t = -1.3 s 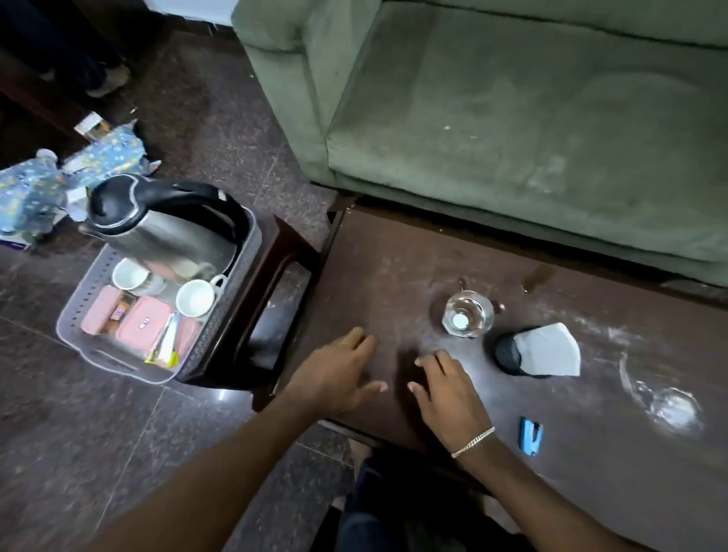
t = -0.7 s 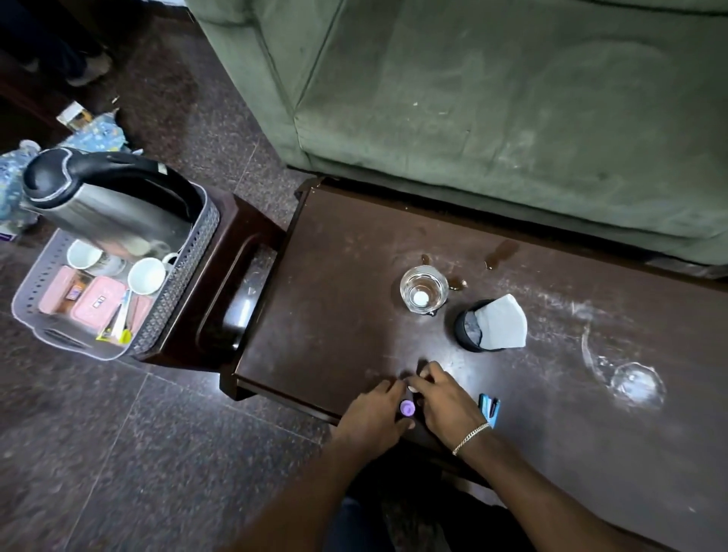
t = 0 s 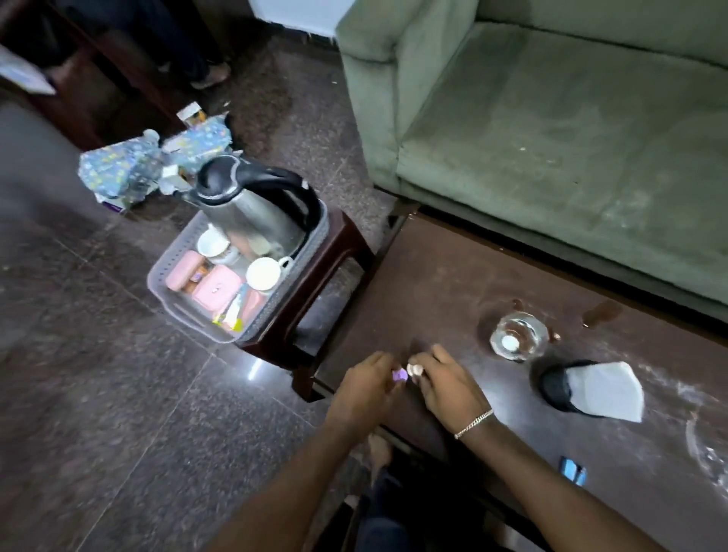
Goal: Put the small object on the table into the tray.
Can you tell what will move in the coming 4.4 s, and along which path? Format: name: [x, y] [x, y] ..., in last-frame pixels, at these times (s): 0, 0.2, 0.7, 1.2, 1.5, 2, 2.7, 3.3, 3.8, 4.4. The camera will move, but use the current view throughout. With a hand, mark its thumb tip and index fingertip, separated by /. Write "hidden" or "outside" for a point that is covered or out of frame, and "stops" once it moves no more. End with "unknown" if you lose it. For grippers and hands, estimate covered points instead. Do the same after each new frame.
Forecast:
small bottle with purple cap: [399, 374] [312, 326] [212, 287] [208, 287] [206, 284] [206, 284] [206, 284] [206, 284] [206, 284] hidden
small bottle with cream cap: [415, 371] [343, 323] [218, 274] [215, 276] [217, 277] [220, 278] [220, 278] [220, 278] [220, 278] hidden
small blue stapler: [572, 471] [572, 471] [572, 471] [572, 471] [572, 471] [572, 471] [571, 474] [479, 410] [294, 312] [169, 268]
left hand: [403, 377]/[394, 376] [311, 325]/[303, 327] [205, 284]/[199, 281] [204, 283]/[196, 273] [232, 291]/[221, 277] [429, 374]/[418, 355] [557, 480]/[573, 453] [464, 410]/[482, 385] [285, 318]/[290, 299] [172, 276]/[167, 270]
right hand: [421, 377]/[412, 372] [348, 329]/[341, 321] [215, 276]/[214, 266] [213, 277]/[214, 263] [252, 292]/[253, 272] [443, 395]/[451, 368] [554, 484]/[577, 467] [475, 429]/[481, 407] [303, 327]/[301, 305] [190, 274]/[181, 263]

